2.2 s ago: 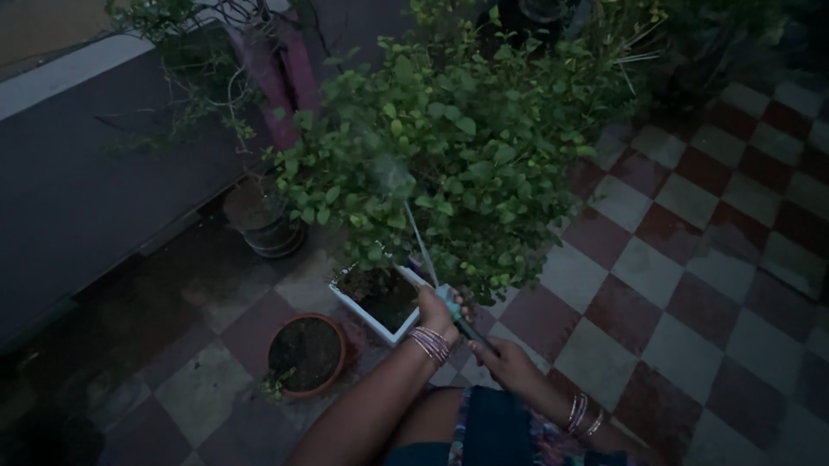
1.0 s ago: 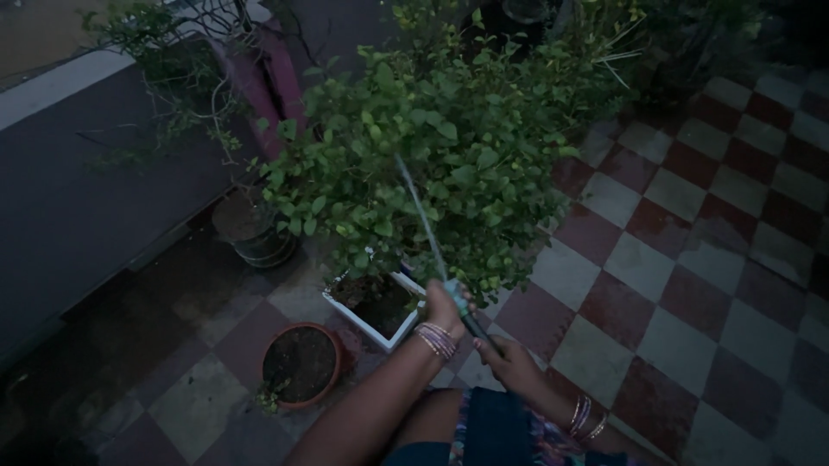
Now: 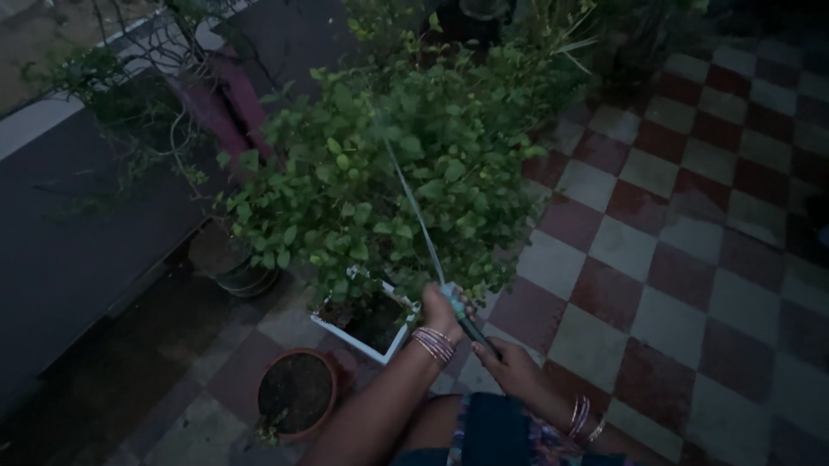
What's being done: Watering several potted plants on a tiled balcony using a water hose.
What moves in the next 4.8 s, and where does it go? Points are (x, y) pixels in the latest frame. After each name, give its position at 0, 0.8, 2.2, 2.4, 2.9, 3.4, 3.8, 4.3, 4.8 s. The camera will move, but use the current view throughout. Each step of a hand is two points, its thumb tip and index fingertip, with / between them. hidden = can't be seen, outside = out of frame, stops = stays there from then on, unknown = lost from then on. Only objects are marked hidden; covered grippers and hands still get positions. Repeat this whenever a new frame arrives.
garden hose with green nozzle: (462, 316) (494, 308) (536, 295) (538, 293) (541, 293) (543, 301) (542, 303) (540, 306) (518, 320)
left hand: (435, 281)/(456, 291) (461, 279)/(482, 285) (502, 266)/(524, 270) (506, 265)/(528, 271) (505, 260)/(531, 271) (499, 268)/(531, 282) (499, 277)/(532, 284) (501, 280)/(528, 287) (483, 300)/(503, 300)
right hand: (476, 346)/(484, 365) (517, 331)/(528, 350) (554, 318)/(564, 343) (555, 318)/(565, 342) (559, 317)/(568, 341) (563, 320)/(574, 346) (567, 320)/(576, 345) (563, 325)/(578, 351) (542, 337)/(559, 359)

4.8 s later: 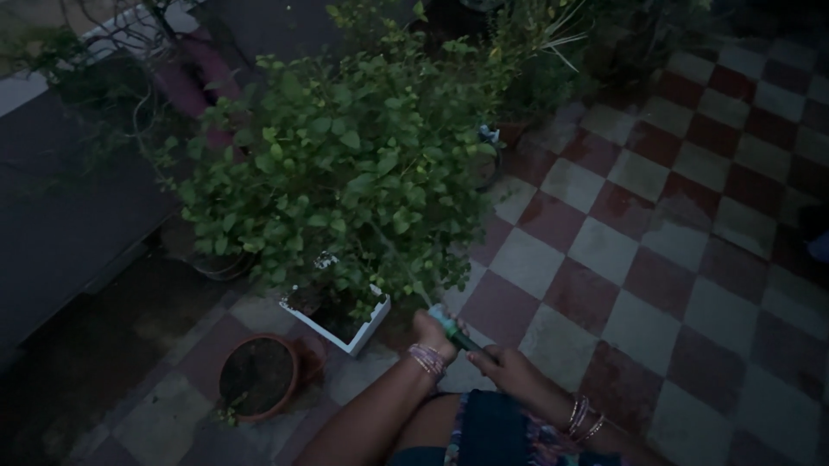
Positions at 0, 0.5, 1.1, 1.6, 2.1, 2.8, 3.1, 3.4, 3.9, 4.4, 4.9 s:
garden hose with green nozzle: (453, 333) (444, 347) (422, 349) (412, 347) (407, 362) (421, 363) (408, 363) (436, 361) (473, 372) (466, 390) (445, 397)
left hand: (426, 308)/(445, 310) (421, 322)/(437, 325) (402, 322)/(418, 324) (395, 314)/(411, 320) (392, 332)/(408, 335) (398, 323)/(418, 337) (390, 330)/(406, 338) (413, 327)/(432, 337) (445, 344)/(461, 349) (435, 361)/(453, 362) (422, 369)/(437, 374)
right hand: (469, 353)/(487, 376) (456, 372)/(470, 396) (432, 375)/(447, 401) (415, 378)/(432, 405) (414, 391)/(430, 409) (423, 389)/(438, 415) (413, 395)/(430, 416) (445, 392)/(458, 415) (490, 402)/(509, 425) (488, 420)/(504, 435) (462, 426)/(477, 441)

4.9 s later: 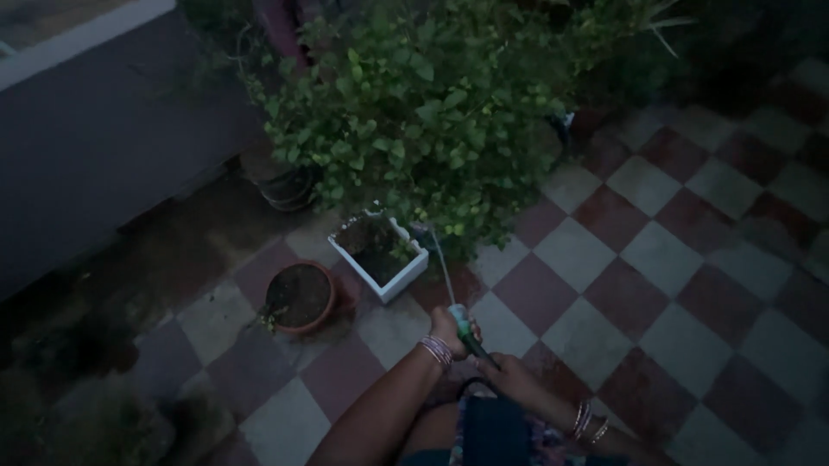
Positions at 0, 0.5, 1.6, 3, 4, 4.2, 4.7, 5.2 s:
garden hose with green nozzle: (465, 334) (432, 337) (405, 333) (400, 329) (407, 332) stops
left hand: (449, 306)/(463, 312) (421, 307)/(435, 318) (400, 300)/(411, 312) (394, 301)/(406, 309) (398, 293)/(416, 314) (404, 300)/(417, 312) (397, 301)/(413, 312) (407, 305)/(417, 312)
right hand: (475, 361)/(486, 379) (434, 365)/(445, 384) (401, 359)/(402, 374) (396, 353)/(402, 375) (401, 356)/(404, 371) (405, 357)/(409, 377) (397, 356)/(403, 371) (403, 355)/(410, 376)

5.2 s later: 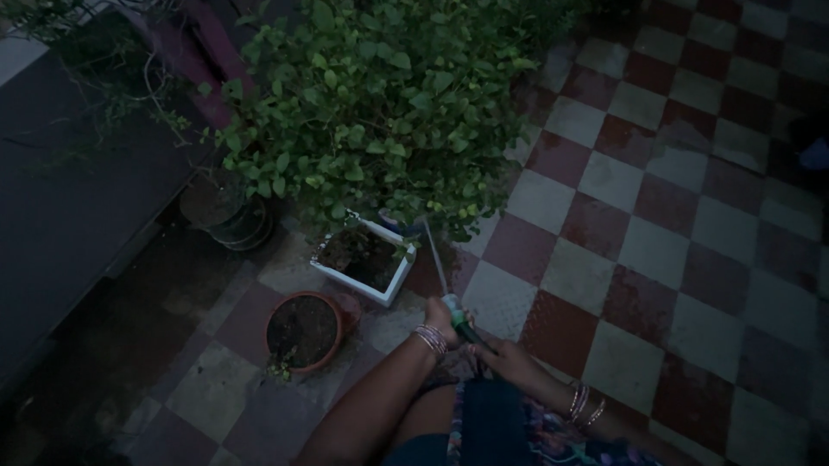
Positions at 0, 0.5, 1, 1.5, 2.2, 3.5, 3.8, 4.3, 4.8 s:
left hand: (443, 299)/(457, 302) (443, 296)/(459, 301) (434, 294)/(456, 302) (440, 292)/(459, 297) (447, 288)/(464, 297) (447, 280)/(465, 288) (444, 282)/(463, 291) (448, 283)/(466, 290) (449, 277)/(467, 289)

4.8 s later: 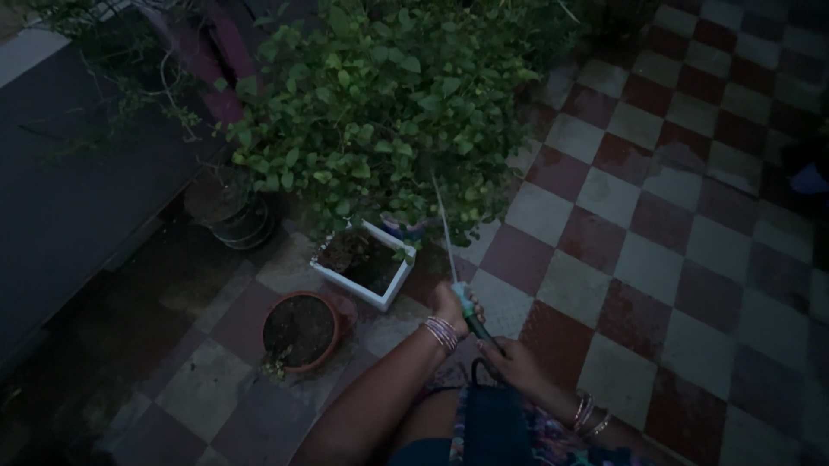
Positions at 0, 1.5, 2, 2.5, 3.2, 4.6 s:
garden hose with green nozzle: (470, 315) (466, 309) (472, 290) (489, 259) (505, 218) (545, 204)
left hand: (449, 280)/(467, 292) (443, 278)/(461, 284) (445, 258)/(464, 263) (459, 233)/(479, 236) (472, 201)/(495, 198) (507, 188)/(535, 185)
right hand: (480, 344)/(488, 362) (482, 338)/(488, 355) (484, 317)/(487, 334) (508, 280)/(521, 300) (528, 239)/(539, 256) (573, 225)/(581, 244)

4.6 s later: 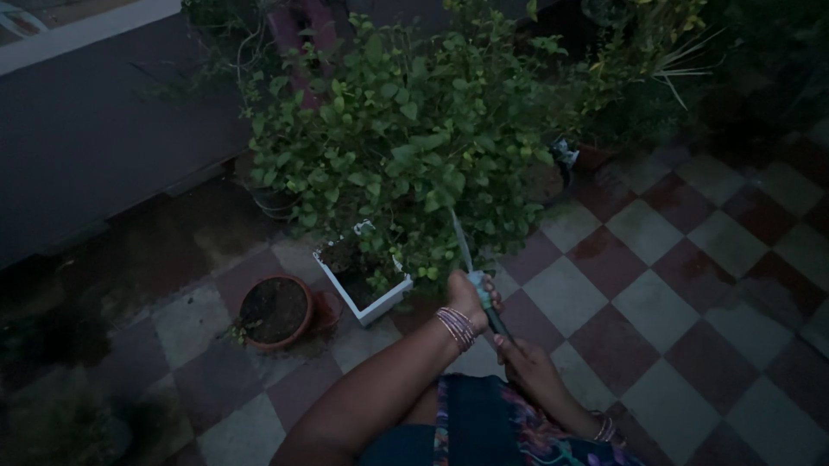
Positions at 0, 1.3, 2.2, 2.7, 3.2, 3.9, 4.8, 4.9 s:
garden hose with green nozzle: (487, 303) (470, 316) (441, 301) (413, 290) (418, 293) (417, 294) (468, 310) (472, 308)
left hand: (462, 270)/(486, 280) (445, 283)/(464, 290) (420, 268)/(440, 276) (389, 253)/(412, 265) (407, 255)/(421, 268) (395, 254)/(415, 266) (456, 265)/(476, 286) (460, 265)/(479, 285)
right hand: (502, 338)/(503, 361) (486, 346)/(491, 370) (451, 334)/(457, 358) (424, 322)/(428, 347) (424, 327)/(427, 352) (424, 330)/(427, 354) (470, 346)/(468, 369) (474, 344)/(471, 370)

